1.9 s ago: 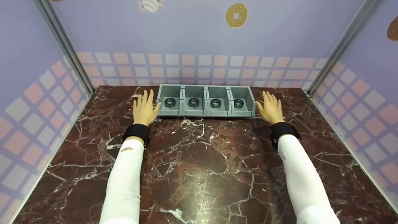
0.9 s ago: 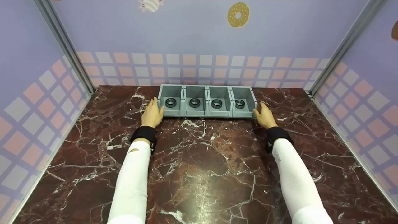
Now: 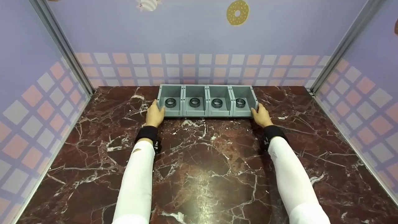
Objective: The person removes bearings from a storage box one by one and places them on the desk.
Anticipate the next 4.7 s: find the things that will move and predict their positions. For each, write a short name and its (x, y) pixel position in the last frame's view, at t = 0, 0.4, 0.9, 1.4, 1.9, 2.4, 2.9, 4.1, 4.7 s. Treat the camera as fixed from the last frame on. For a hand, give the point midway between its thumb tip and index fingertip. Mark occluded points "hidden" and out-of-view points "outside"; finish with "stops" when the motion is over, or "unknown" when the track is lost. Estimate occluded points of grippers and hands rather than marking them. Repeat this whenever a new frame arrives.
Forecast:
gray four-compartment storage box: (207, 101) (207, 101) (207, 101) (208, 101) (208, 102) (208, 103) (208, 104) (210, 111) (211, 114)
left hand: (158, 100) (158, 101) (157, 103) (157, 103) (157, 104) (157, 105) (157, 106) (157, 114) (156, 118)
right hand: (253, 103) (252, 103) (252, 105) (252, 104) (253, 105) (253, 106) (254, 108) (256, 115) (259, 119)

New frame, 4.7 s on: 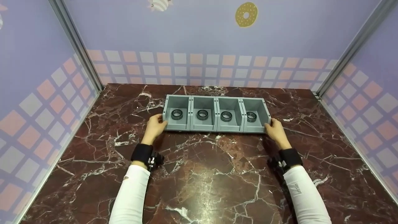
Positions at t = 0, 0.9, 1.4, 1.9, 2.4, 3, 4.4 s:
gray four-compartment storage box: (216, 114) (217, 119) stops
left hand: (163, 115) (162, 120) (162, 123) stops
right hand: (264, 120) (266, 125) (266, 128) (267, 128) (268, 128) (267, 123) (251, 115)

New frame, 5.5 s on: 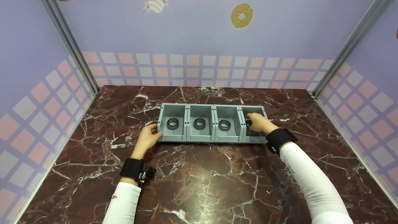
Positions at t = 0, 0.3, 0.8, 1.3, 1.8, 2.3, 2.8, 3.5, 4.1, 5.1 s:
black ring bearing: (250, 124) (250, 124) (250, 123) (249, 123) (249, 123) (250, 122) (250, 123) (250, 120) (251, 118) (254, 115)

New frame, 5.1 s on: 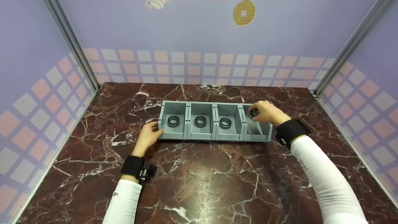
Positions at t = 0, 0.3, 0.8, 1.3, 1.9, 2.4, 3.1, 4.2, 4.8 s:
black ring bearing: (255, 113) (256, 114) (258, 116) (261, 120) (264, 126) (268, 133) (271, 145) (267, 161) (266, 167)
right hand: (248, 113) (249, 114) (250, 117) (253, 120) (256, 125) (260, 131) (262, 145) (259, 161) (257, 166)

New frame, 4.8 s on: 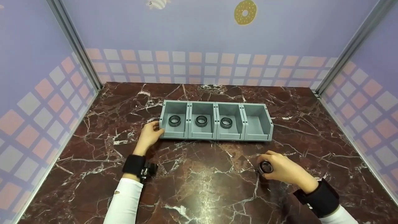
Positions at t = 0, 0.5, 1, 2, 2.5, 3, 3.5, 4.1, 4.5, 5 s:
right hand: (258, 166) (256, 171) (256, 172) (256, 172) (255, 172) (255, 173) (257, 167) (258, 158) (257, 152) (255, 143)

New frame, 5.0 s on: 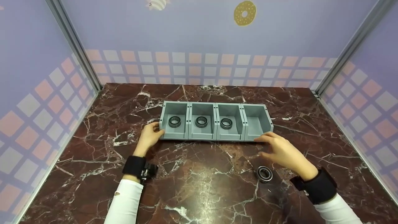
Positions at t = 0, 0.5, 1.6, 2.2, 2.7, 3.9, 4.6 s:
right hand: (255, 144) (250, 136) (236, 122) (227, 118) (222, 118) (221, 120) (223, 123)

